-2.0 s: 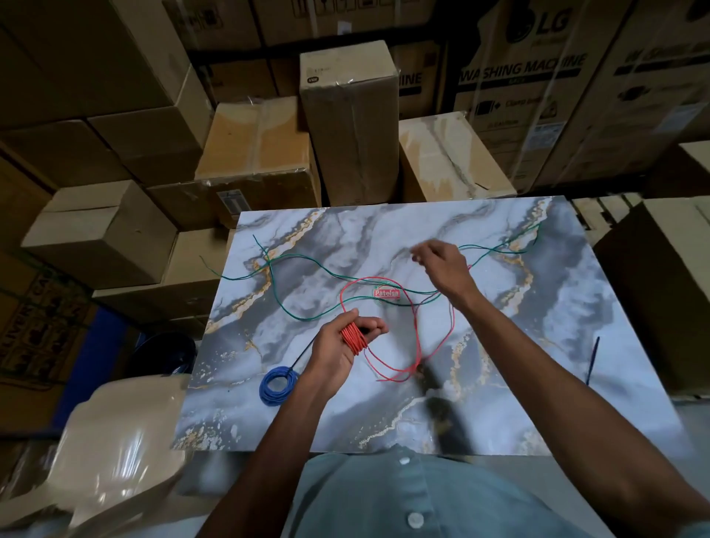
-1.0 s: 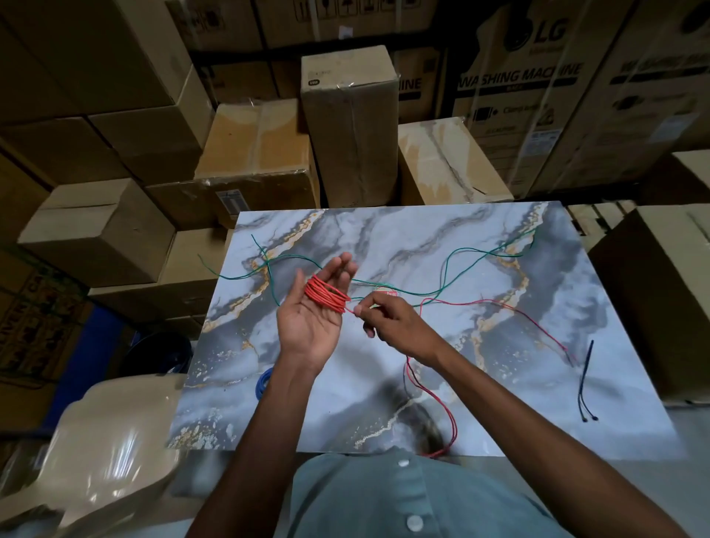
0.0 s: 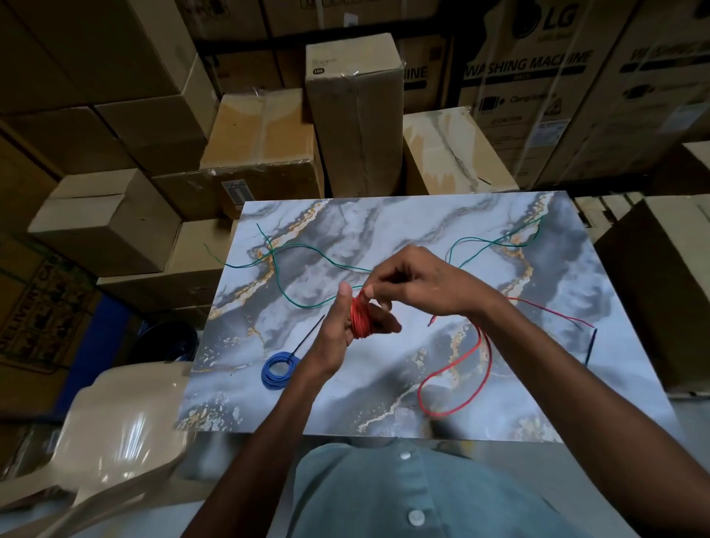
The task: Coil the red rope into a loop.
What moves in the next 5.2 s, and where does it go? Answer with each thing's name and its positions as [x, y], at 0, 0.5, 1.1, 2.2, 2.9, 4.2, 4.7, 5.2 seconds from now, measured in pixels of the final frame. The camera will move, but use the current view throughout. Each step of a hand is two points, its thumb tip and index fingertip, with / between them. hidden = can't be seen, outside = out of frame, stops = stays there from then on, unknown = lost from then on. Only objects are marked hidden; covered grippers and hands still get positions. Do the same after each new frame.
red rope: [359, 316] [356, 320] [331, 309] [339, 292] [365, 308] [367, 331] [359, 319] [370, 310]
left hand: [352, 278]/[393, 310] [357, 296]/[356, 340] [318, 278]/[308, 305] [302, 267]/[352, 264] [356, 280]/[388, 307] [377, 329]/[364, 357] [372, 311]/[360, 337] [361, 291]/[347, 319]
right hand: [368, 289]/[375, 305] [368, 300]/[378, 316] [403, 321]/[406, 328] [382, 327]/[375, 337] [389, 310]/[389, 318] [451, 213]/[444, 221] [392, 270]/[373, 264] [380, 284]/[380, 305]

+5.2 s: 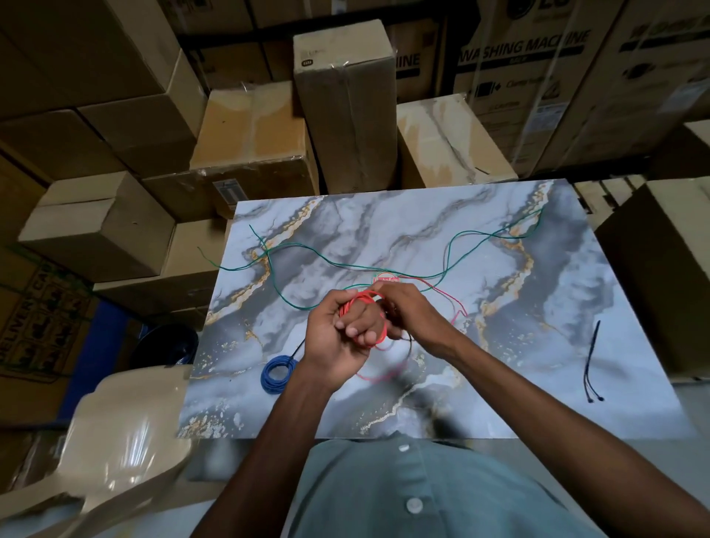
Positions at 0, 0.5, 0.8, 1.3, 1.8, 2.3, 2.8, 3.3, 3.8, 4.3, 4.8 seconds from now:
red rope: [366, 315] [379, 320] [341, 296] [330, 301] [390, 334] [375, 335] [363, 334] [366, 328] [351, 291] [334, 300] [370, 320]
left hand: [357, 297]/[343, 327] [370, 287]/[363, 323] [307, 268]/[347, 277] [300, 281]/[351, 280] [404, 348]/[406, 368] [381, 322]/[370, 359] [365, 324]/[354, 361] [370, 306]/[363, 342] [308, 265]/[368, 270] [298, 276]/[356, 278] [358, 293]/[396, 318]
right hand: [376, 287]/[377, 309] [365, 271]/[388, 316] [378, 308]/[395, 347] [386, 329]/[389, 340] [395, 320]/[395, 320] [395, 307]/[420, 316] [429, 303]/[435, 291] [385, 293]/[388, 306] [382, 306]/[373, 321] [379, 322]/[375, 338] [389, 303]/[391, 318]

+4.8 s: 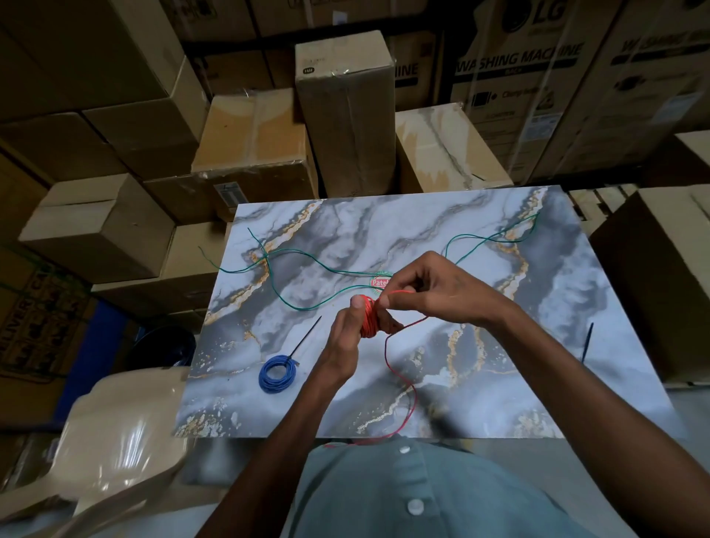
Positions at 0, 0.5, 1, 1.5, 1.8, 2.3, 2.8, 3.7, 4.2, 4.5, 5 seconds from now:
red rope: [368, 316] [375, 323] [368, 320] [364, 309] [363, 308] [346, 333] [351, 308] [334, 298] [359, 319] [334, 307] [340, 309]
left hand: [357, 290]/[394, 316] [384, 308]/[383, 348] [372, 312]/[356, 345] [363, 302]/[351, 335] [364, 300]/[352, 332] [352, 315]/[343, 341] [351, 290]/[343, 320] [315, 274]/[359, 289] [365, 298]/[361, 336] [334, 290]/[338, 321] [343, 293]/[345, 324]
right hand: [386, 300]/[388, 314] [378, 287]/[384, 288] [387, 265]/[416, 296] [430, 210]/[443, 249] [421, 175]/[434, 207] [378, 292]/[369, 310] [365, 289]/[357, 297] [373, 293]/[373, 307] [360, 284]/[372, 291] [375, 358]/[381, 361] [379, 366]/[375, 365]

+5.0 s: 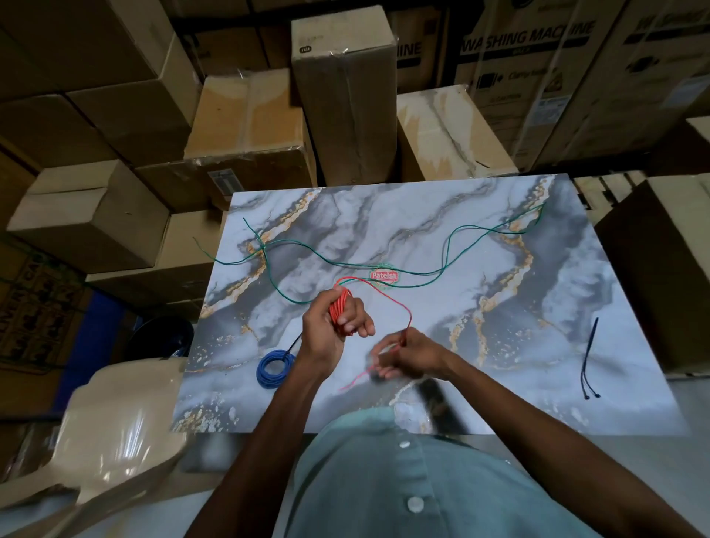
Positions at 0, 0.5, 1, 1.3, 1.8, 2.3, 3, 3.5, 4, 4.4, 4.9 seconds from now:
red rope: [339, 305] [345, 304] [353, 306] [351, 294] [338, 273] [338, 274] [370, 311] [366, 300] [363, 298] [353, 286] [336, 284]
left hand: [342, 291]/[344, 323] [344, 283]/[350, 318] [353, 280]/[354, 313] [343, 267]/[351, 307] [325, 259]/[343, 270] [339, 268]/[358, 279] [376, 292]/[371, 326] [368, 290]/[365, 320] [363, 289]/[357, 319] [349, 279]/[347, 306] [328, 270]/[330, 291]
right hand: [379, 362]/[375, 360] [389, 317]/[398, 309] [373, 288]/[360, 272] [368, 278]/[362, 284] [364, 297]/[361, 306] [371, 294]/[366, 306] [373, 285]/[385, 288] [380, 286]/[383, 302] [377, 284]/[365, 280] [381, 292]/[370, 299] [383, 297]/[380, 314]

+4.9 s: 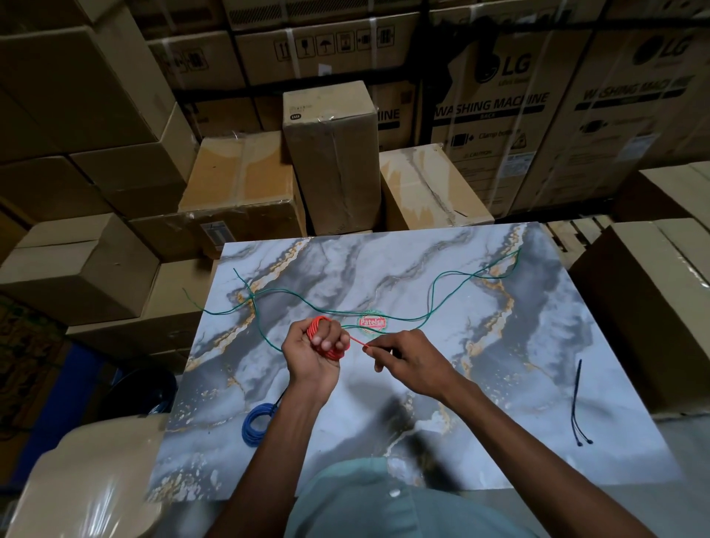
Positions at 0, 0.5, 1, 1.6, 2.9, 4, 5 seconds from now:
red rope: [324, 335] [326, 336] [348, 343] [347, 371] [355, 408] [350, 396] [363, 385]
left hand: [315, 322]/[318, 343] [307, 314]/[334, 321] [343, 318]/[365, 348] [340, 324]/[383, 351] [351, 365]/[364, 425] [349, 362]/[388, 388] [343, 347]/[359, 395]
right hand: [370, 347]/[368, 364] [359, 355]/[366, 367] [359, 347]/[358, 352] [350, 353]/[343, 344] [365, 392]/[349, 382] [361, 385]/[345, 380] [367, 379]/[352, 353]

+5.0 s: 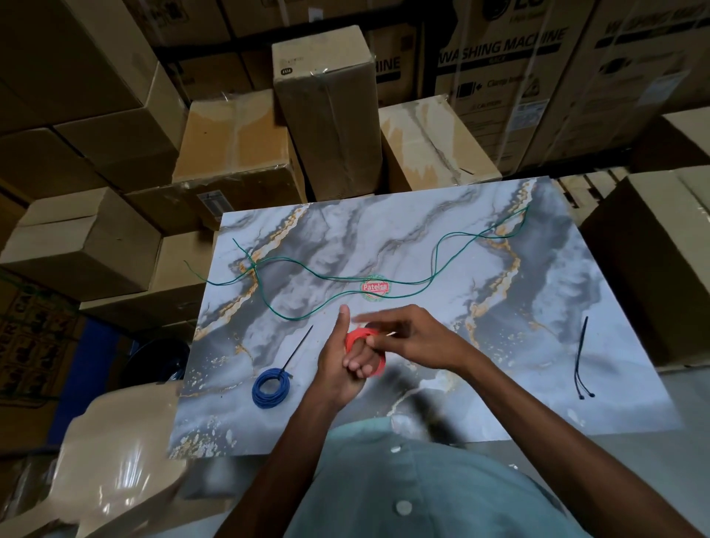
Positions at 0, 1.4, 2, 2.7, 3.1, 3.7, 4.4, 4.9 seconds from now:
red rope: [365, 348] [369, 348] [374, 350] [384, 357] [387, 360] [396, 336] [395, 338] [397, 344]
left hand: [344, 312]/[361, 357] [363, 317]/[356, 359] [356, 315]/[368, 343] [368, 322]/[381, 340] [368, 323]/[387, 348] [372, 310]/[395, 334] [378, 322]/[395, 334] [380, 329]/[396, 336]
right hand: [369, 342]/[353, 318] [381, 372]/[378, 352] [378, 331]/[368, 311] [386, 338]/[376, 315] [391, 334]/[379, 328] [407, 322]/[396, 306] [394, 335]/[387, 307] [396, 347]/[394, 315]

